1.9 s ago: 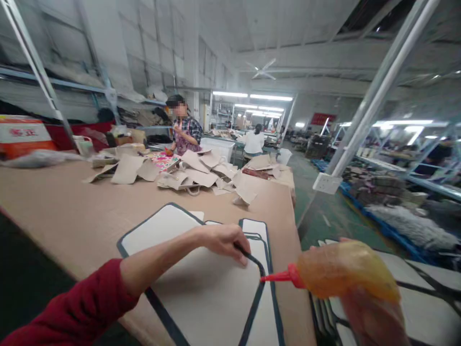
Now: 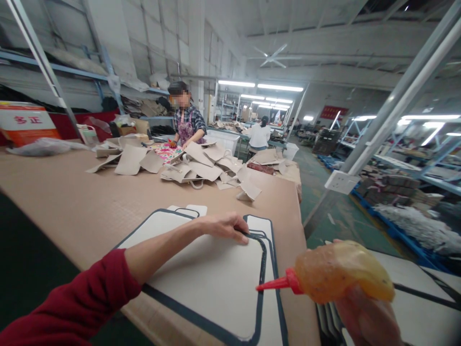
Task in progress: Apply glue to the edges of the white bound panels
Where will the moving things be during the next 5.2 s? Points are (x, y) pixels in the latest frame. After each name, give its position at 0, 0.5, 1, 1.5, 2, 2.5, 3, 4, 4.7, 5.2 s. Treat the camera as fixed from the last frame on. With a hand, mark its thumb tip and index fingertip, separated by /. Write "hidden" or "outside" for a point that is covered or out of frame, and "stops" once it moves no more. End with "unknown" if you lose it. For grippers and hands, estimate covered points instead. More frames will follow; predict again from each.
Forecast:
glue squeeze bottle with red nozzle: (336, 272) (338, 268) (340, 284) (344, 293) (355, 300) (354, 292) (339, 275) (314, 272) (310, 280) (310, 289)
large white panel with dark binding: (196, 272) (196, 273) (195, 269) (194, 265) (197, 263) (199, 274) (206, 273) (201, 276) (210, 273) (214, 268)
left hand: (250, 246)/(240, 244) (252, 245)/(240, 244) (251, 244)/(240, 243) (248, 240)/(237, 239) (239, 224)/(233, 227) (236, 219)/(231, 222) (235, 218)/(227, 221) (235, 215)/(227, 217) (236, 209)/(228, 210) (236, 205)/(230, 206)
right hand: (350, 276)/(343, 243) (350, 271)/(344, 251) (356, 288)/(347, 252) (360, 302)/(356, 262) (362, 312)/(368, 283) (353, 298)/(376, 283) (344, 278)/(357, 261) (318, 278)/(334, 251) (313, 288)/(326, 257) (313, 300)/(327, 266)

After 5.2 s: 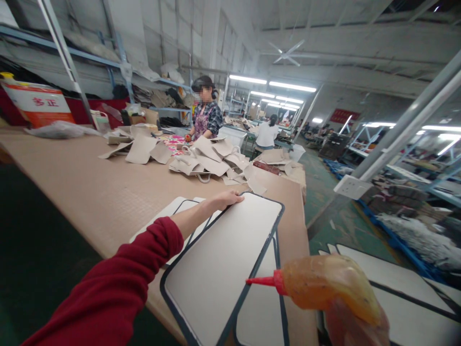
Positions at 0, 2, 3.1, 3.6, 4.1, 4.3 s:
glue squeeze bottle with red nozzle: (324, 284) hidden hidden hidden (298, 282) (286, 278)
large white panel with dark binding: (225, 258) (223, 230) (230, 221) (235, 210) (270, 247) (260, 247)
left hand: (249, 200)/(243, 201) (221, 186)/(221, 188) (207, 183)/(208, 185) (200, 196)/(202, 191) (229, 241)/(233, 231) (221, 249)/(226, 237)

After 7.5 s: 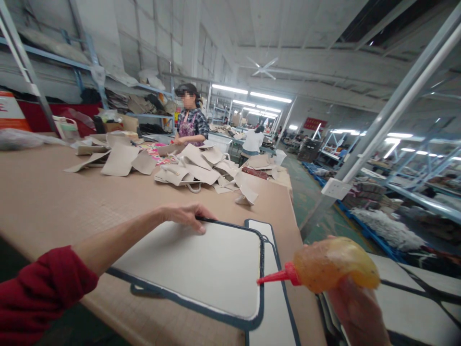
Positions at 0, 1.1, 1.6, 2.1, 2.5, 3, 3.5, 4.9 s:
glue squeeze bottle with red nozzle: (331, 265) (327, 270) (324, 266) (322, 262) (321, 262) (313, 263) (308, 265) hidden
large white panel with dark binding: (194, 264) (189, 249) (203, 241) (196, 247) (201, 252) (206, 251) (210, 250) (225, 227)
left hand: (208, 236)/(220, 233) (202, 227)/(213, 223) (207, 220)/(219, 214) (212, 220)/(220, 214) (216, 223)/(222, 216) (219, 223)/(224, 216) (222, 222)/(225, 216) (230, 209)/(232, 207)
right hand: (343, 269)/(333, 242) (335, 275)/(337, 249) unknown

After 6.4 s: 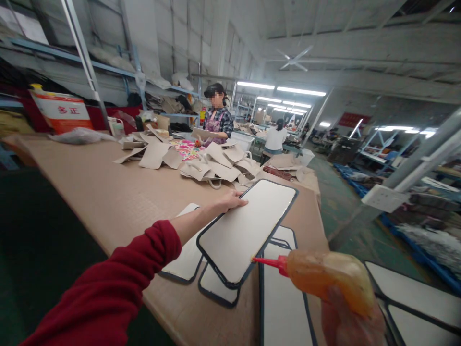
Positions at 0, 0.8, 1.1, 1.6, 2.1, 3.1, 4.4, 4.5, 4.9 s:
glue squeeze bottle with red nozzle: (326, 276) (336, 274) (384, 256) (406, 255) (405, 257) (371, 262) (320, 277) (318, 274) (322, 242)
large white panel with dark binding: (247, 228) (241, 225) (232, 238) (225, 239) (224, 240) (233, 246) (240, 230) (239, 233) (241, 254)
left hand: (249, 204)/(253, 199) (246, 201)/(246, 196) (243, 211)/(243, 202) (237, 213)/(238, 204) (236, 215)/(237, 206) (242, 213)/(242, 202) (239, 207)/(241, 200) (238, 209)/(241, 201) (245, 222)/(252, 212)
right hand: (328, 282)/(340, 266) (348, 271)/(338, 260) (402, 255)/(395, 248) (412, 259)/(435, 247) (411, 262)/(430, 247) (378, 263)/(395, 254) (326, 274)/(328, 264) (327, 271)/(329, 262) (329, 241)/(337, 240)

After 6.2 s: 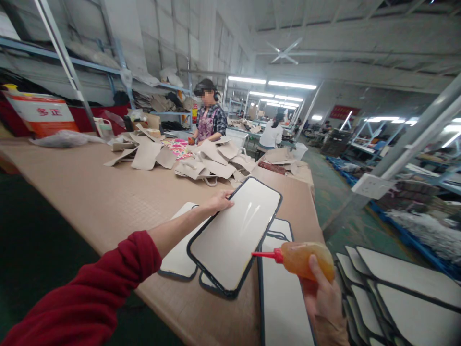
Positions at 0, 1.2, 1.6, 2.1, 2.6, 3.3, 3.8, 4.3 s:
glue squeeze bottle with red nozzle: (304, 259) (287, 257) (291, 220) (301, 220) (306, 228) (319, 264) (320, 186) (327, 169)
large white panel with dark binding: (236, 232) (233, 226) (240, 245) (240, 245) (239, 243) (230, 242) (241, 223) (237, 216)
left hand: (236, 207)/(243, 198) (230, 204)/(234, 193) (244, 214)/(245, 202) (247, 215)/(247, 202) (242, 215)/(245, 202) (227, 217)/(233, 209) (224, 227)/(238, 212) (215, 226)/(231, 211)
right hand: (309, 253)/(310, 252) (294, 248)/(289, 247) (294, 221)/(303, 217) (303, 223)/(317, 213) (309, 230)/(322, 221) (319, 259)/(315, 255) (333, 181)/(326, 181) (342, 158)/(334, 158)

